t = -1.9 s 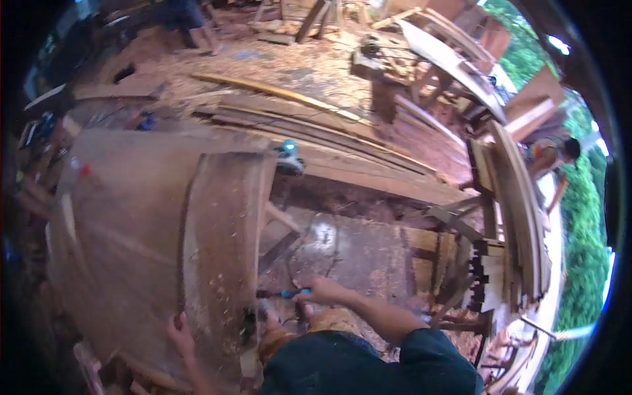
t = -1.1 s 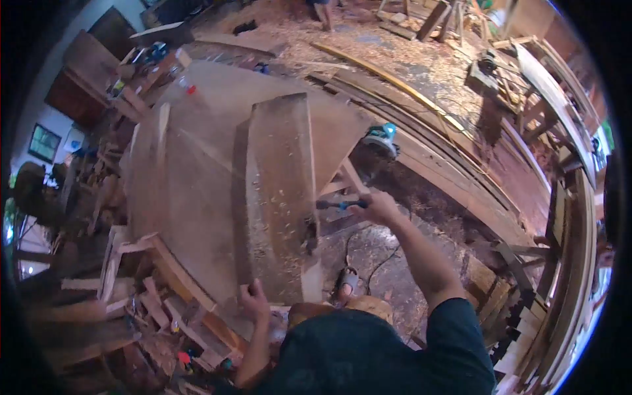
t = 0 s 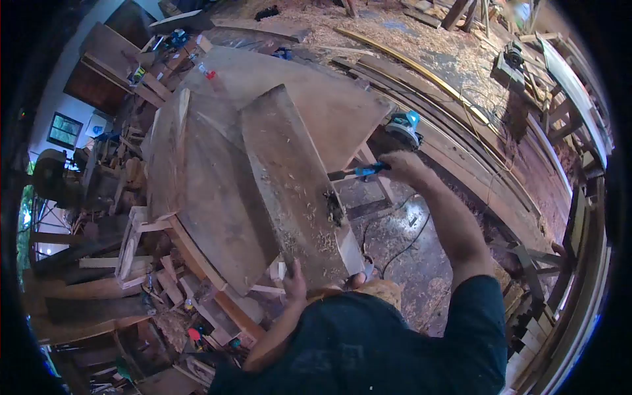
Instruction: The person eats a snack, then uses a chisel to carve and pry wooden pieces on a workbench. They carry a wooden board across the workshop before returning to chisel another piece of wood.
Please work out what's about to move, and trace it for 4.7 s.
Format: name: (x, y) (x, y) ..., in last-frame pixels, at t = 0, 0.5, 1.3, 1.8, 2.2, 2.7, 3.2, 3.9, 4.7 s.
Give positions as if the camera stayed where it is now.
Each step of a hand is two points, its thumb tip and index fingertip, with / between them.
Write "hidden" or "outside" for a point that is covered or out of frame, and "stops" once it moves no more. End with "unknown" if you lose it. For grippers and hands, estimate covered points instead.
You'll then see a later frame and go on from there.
wide wooden slab with dark knot hole: (296, 186) (288, 187) (284, 190) (272, 187) (262, 186) (252, 182) (274, 188) (311, 175) (314, 168)
chisel with blue and black handle: (359, 172) (354, 196) (345, 187) (378, 187) (392, 195) (370, 178) (373, 133) (384, 191) (376, 194)
left hand: (295, 262)/(292, 263) (284, 271)/(276, 274) (299, 261)/(302, 262) (331, 243)/(339, 248) (280, 202)/(284, 202) (181, 203)/(183, 205) (210, 256)/(203, 260) (369, 133)/(368, 130) (372, 146)/(374, 138)
right hand: (379, 180)/(382, 169) (376, 200)/(374, 193) (363, 209)/(363, 196) (387, 209)/(390, 204) (381, 220)/(385, 215) (358, 207)/(368, 202) (366, 152)/(376, 151) (388, 212)/(395, 200) (380, 213)/(388, 203)

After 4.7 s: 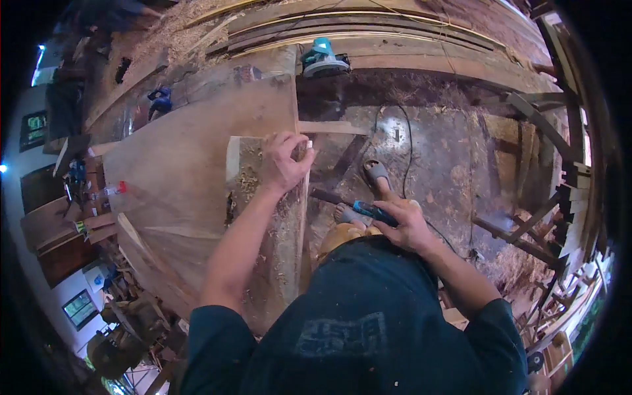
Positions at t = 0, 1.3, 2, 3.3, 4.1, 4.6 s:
wide wooden slab with dark knot hole: (275, 237) (258, 231) (265, 229) (286, 233) (256, 246) (248, 274)
chisel with blue and black handle: (355, 205) (335, 196) (322, 196) (336, 230) (341, 236) (334, 253)
left hand: (310, 152)/(306, 142) (303, 150)/(298, 141) (296, 152)/(291, 146) (294, 148)/(296, 146) (268, 183)/(254, 169) (216, 242)/(220, 246)
right hand: (375, 223)/(376, 205) (353, 208)/(351, 192) (320, 207)/(337, 195) (331, 239)/(348, 231) (344, 246)/(355, 240) (337, 262)/(347, 256)

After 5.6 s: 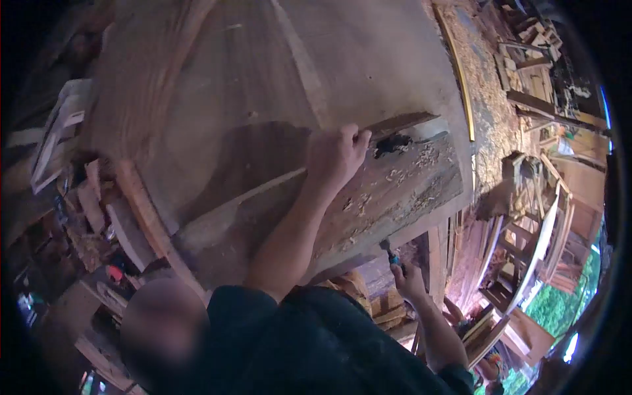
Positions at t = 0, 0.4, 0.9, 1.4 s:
wide wooden slab with dark knot hole: (331, 207) (311, 242) (339, 248) (362, 228)
chisel with blue and black handle: (392, 257) (429, 225) (473, 179) (439, 249)
left hand: (368, 134)/(354, 142) (251, 248)/(228, 234) (252, 287)/(238, 274) (272, 205)/(250, 188)
right hand: (392, 266)/(395, 267) (430, 266)/(429, 265) (460, 194)/(457, 189) (423, 269)/(424, 264)

